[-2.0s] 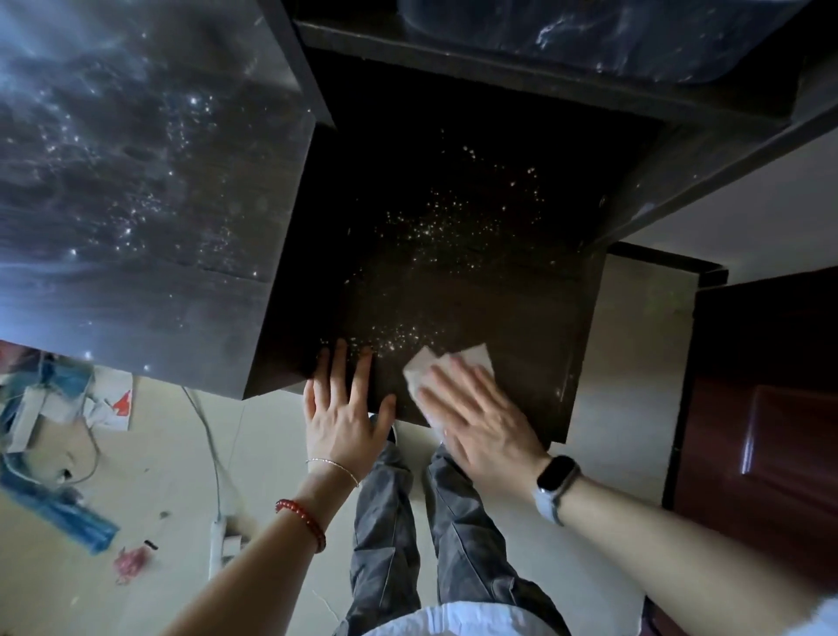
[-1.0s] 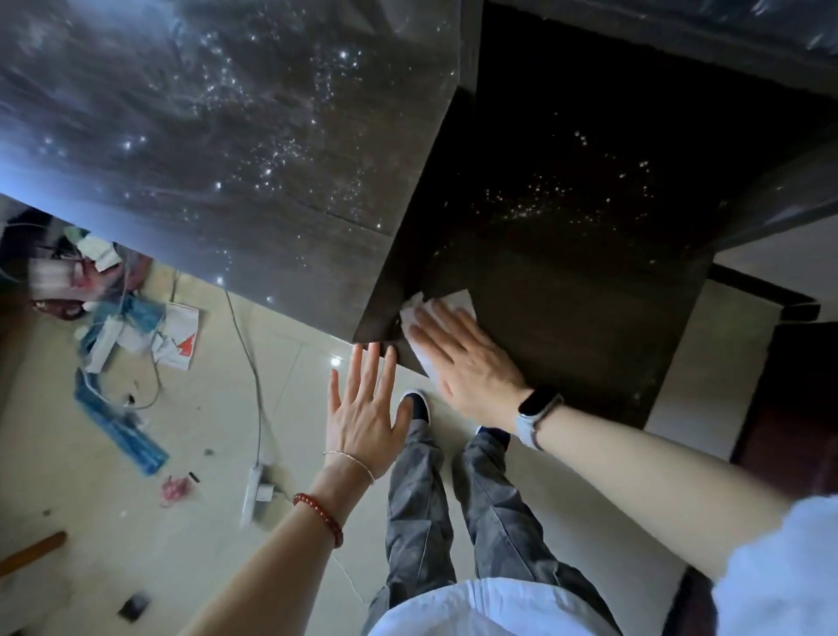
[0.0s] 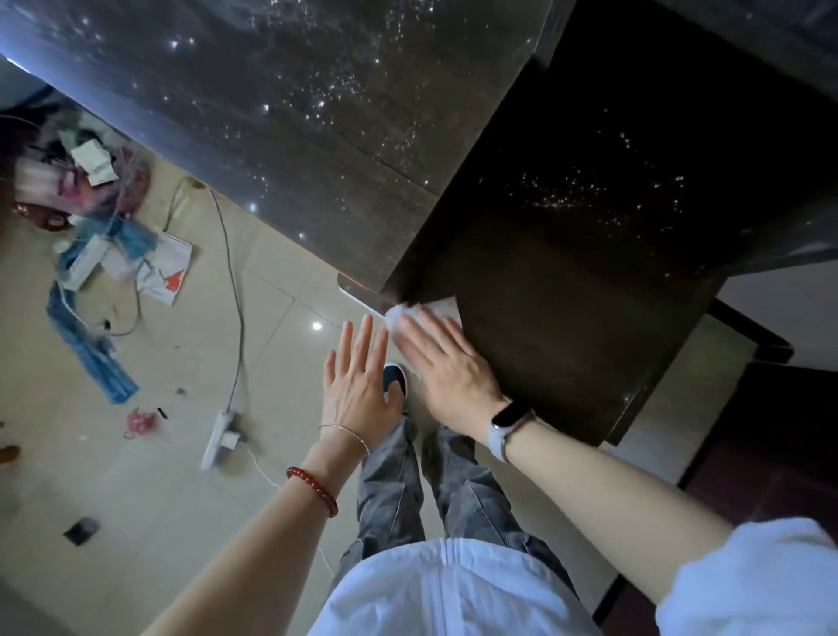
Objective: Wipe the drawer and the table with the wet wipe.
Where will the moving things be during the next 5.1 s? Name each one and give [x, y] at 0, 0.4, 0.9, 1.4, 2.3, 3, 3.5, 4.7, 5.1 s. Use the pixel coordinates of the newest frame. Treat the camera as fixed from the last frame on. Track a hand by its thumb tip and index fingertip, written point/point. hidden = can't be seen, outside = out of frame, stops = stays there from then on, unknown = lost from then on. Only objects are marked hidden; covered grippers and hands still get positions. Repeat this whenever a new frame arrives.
white wet wipe: [423, 328] [572, 389] [397, 324] [344, 302] [643, 362] [584, 324] [617, 227] [627, 146] [540, 198]
left hand: [395, 377]/[380, 318] [404, 373]/[399, 308] [291, 377]/[294, 323] [284, 356]/[295, 305] [495, 343]/[491, 296] [486, 307]/[485, 263] [492, 292]/[486, 245] [493, 288]/[488, 240] [494, 286]/[487, 236]
right hand: [425, 366]/[407, 330] [546, 401]/[567, 366] [397, 346]/[390, 310] [367, 329]/[369, 294] [616, 375]/[650, 358] [538, 345]/[562, 299] [577, 254]/[596, 203] [592, 161]/[609, 113] [529, 227]/[513, 180]

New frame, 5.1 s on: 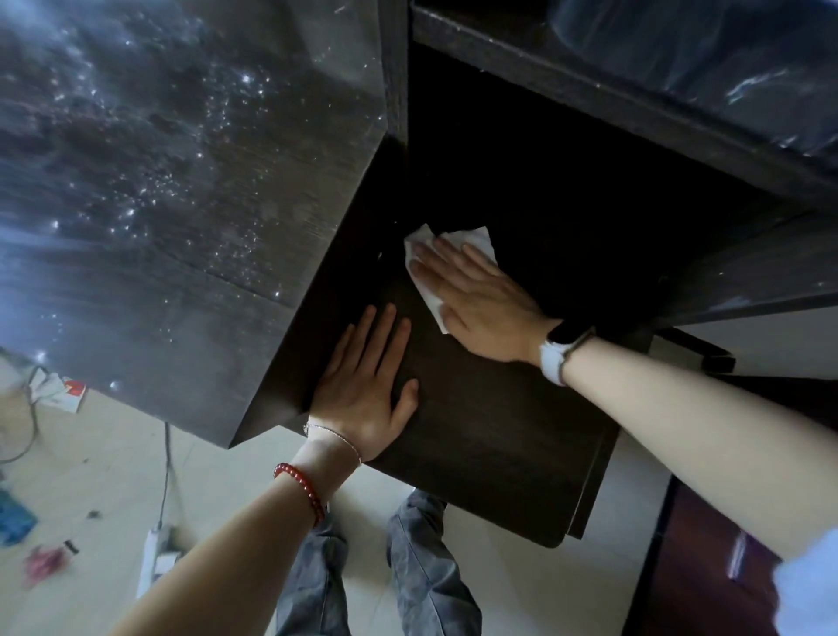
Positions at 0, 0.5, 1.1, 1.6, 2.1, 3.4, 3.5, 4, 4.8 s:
white wet wipe: [448, 268] [415, 272] [454, 261] [449, 339] [495, 493] [195, 237] [74, 236] [86, 236] [312, 83]
left hand: [413, 372]/[397, 315] [398, 411]/[374, 357] [382, 435]/[361, 383] [322, 490]/[319, 429] [290, 489]/[296, 421] outside outside outside [32, 5]/outside
right hand: [442, 299]/[416, 250] [397, 315]/[379, 259] [430, 302]/[415, 247] [407, 385]/[416, 321] [461, 515]/[468, 459] [101, 257]/[183, 203] outside/[43, 208] [6, 283]/[44, 208] [239, 75]/[321, 51]

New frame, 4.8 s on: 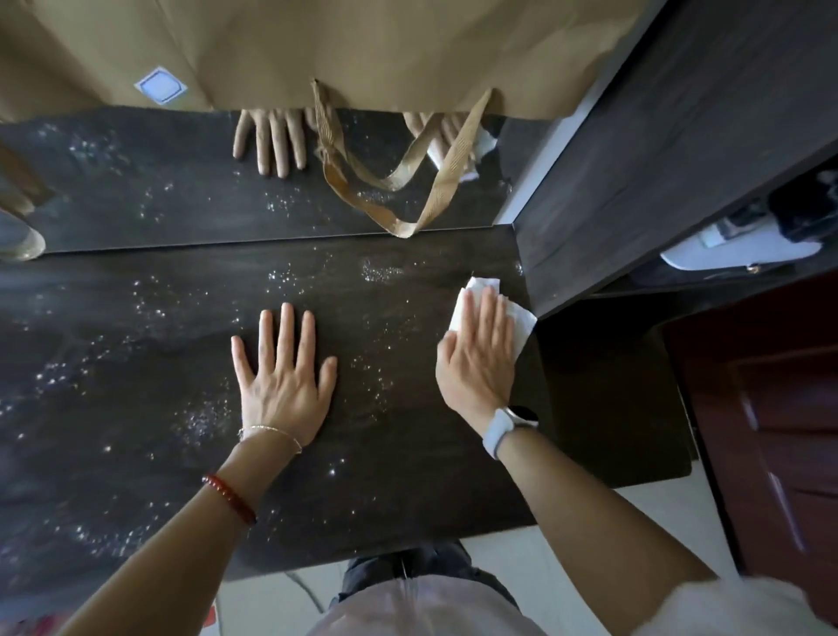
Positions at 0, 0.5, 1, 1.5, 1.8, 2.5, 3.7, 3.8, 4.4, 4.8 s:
white wet wipe: [490, 317] [499, 260] [463, 278] [511, 346] [489, 277] [333, 445] [166, 530] [223, 502] [284, 410] [220, 377]
left hand: [332, 357]/[303, 317] [331, 357]/[304, 318] [330, 347]/[301, 319] [330, 358]/[302, 321] [331, 356]/[303, 316] [267, 371]/[265, 325] [90, 473]/[81, 429] [86, 463]/[72, 414] [78, 474]/[90, 416] [88, 413]/[94, 371]
right hand: [454, 332]/[472, 295] [468, 271]/[498, 242] [436, 299]/[443, 263] [479, 370]/[485, 326] [460, 295]/[466, 262] [306, 487]/[293, 434] [126, 583]/[118, 523] [185, 543]/[188, 485] [247, 435]/[267, 390] [176, 409]/[192, 363]

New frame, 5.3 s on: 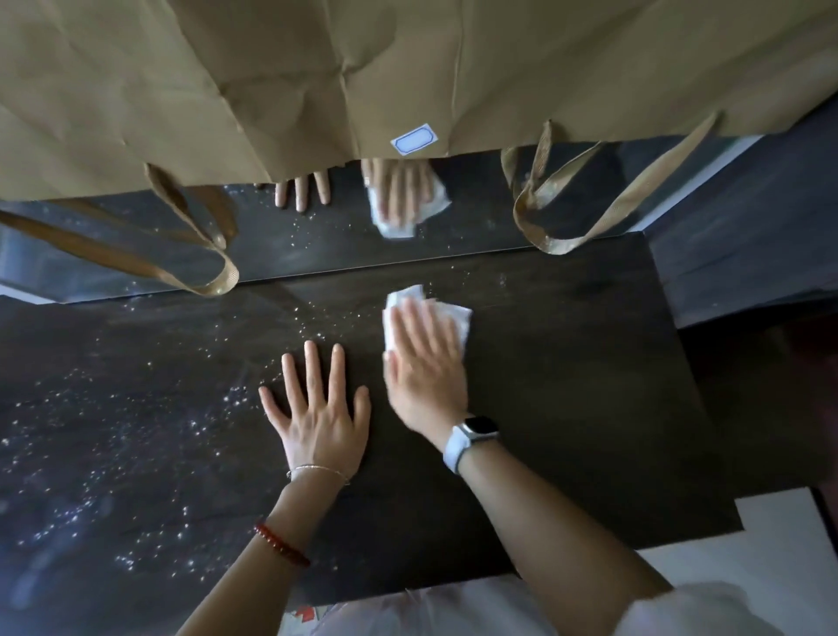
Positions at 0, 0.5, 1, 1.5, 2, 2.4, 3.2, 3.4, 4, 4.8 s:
white wet wipe: [424, 323] [445, 293] [542, 285] [423, 312] [233, 327] [98, 337] [48, 333] [16, 395] outside [76, 498]
left hand: [361, 389]/[336, 354] [359, 391]/[334, 356] [353, 384]/[331, 348] [171, 415]/[137, 378] [83, 441]/[96, 400] [34, 453]/[49, 408] [6, 458]/outside outside outside [88, 520]/[106, 466]
right hand: [393, 350]/[399, 310] [408, 309]/[423, 269] [499, 286]/[524, 260] [390, 329]/[402, 295] [201, 348]/[214, 308] [66, 356]/[71, 305] [34, 366]/[6, 321] [20, 435]/outside outside [342, 405]/[375, 362]

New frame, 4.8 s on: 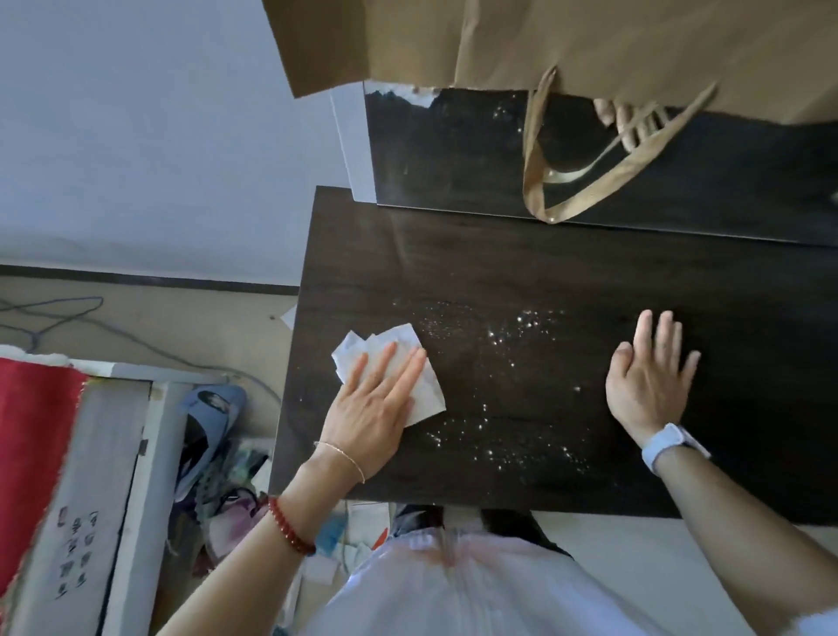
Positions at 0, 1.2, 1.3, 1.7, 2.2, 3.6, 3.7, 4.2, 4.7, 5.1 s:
white wet wipe: [390, 375] [558, 362] [490, 327] [570, 357] [616, 442] [751, 395] [751, 390] [745, 378] outside [825, 352]
left hand: [404, 395]/[412, 354] [594, 394]/[583, 351] [521, 335]/[510, 296] [606, 389]/[589, 347] [649, 480]/[640, 435] [767, 432]/[787, 373] [768, 430]/[790, 372] [694, 384]/[665, 346] [695, 387]/[671, 341] [680, 385]/[659, 351]
right hand: [628, 346]/[652, 315] [691, 362]/[699, 327] [692, 361]/[699, 326] [693, 363]/[701, 327] [689, 366]/[698, 327] [800, 438]/[802, 403] [806, 437]/[809, 405] [727, 411]/[708, 368] [832, 300]/outside [798, 377]/[789, 339]

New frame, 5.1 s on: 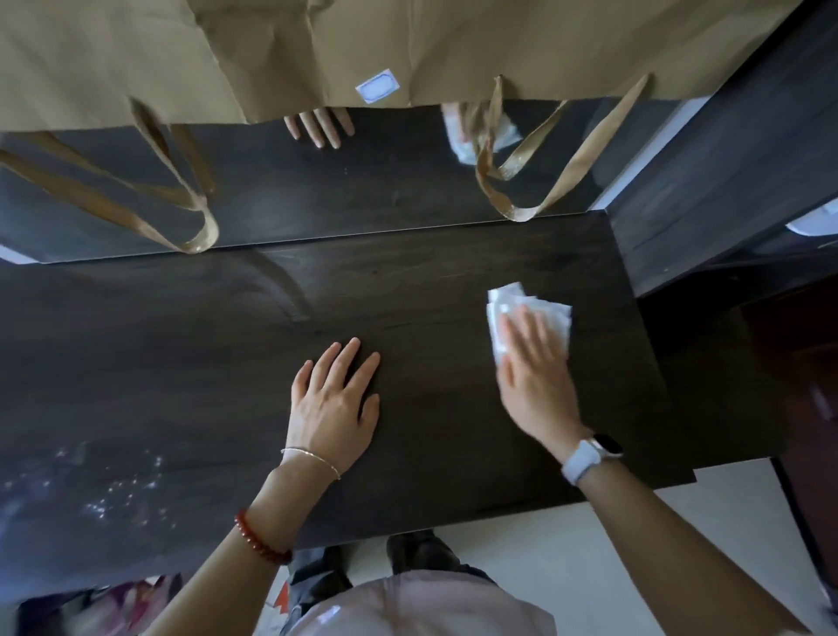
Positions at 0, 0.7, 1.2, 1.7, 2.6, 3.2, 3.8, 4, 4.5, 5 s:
white wet wipe: [528, 325] [221, 429] [179, 492] [172, 446] [62, 402] outside [212, 365] [147, 300] [134, 355] [132, 286]
left hand: [373, 392]/[370, 358] [41, 540]/[54, 492] outside outside outside outside outside outside outside outside
right hand: [505, 356]/[503, 318] [204, 475]/[193, 427] [133, 536]/[158, 476] [126, 488]/[169, 426] [35, 439]/[42, 387] outside [182, 390]/[202, 354] [110, 323]/[137, 282] [117, 388]/[115, 351] [103, 304]/[119, 261]

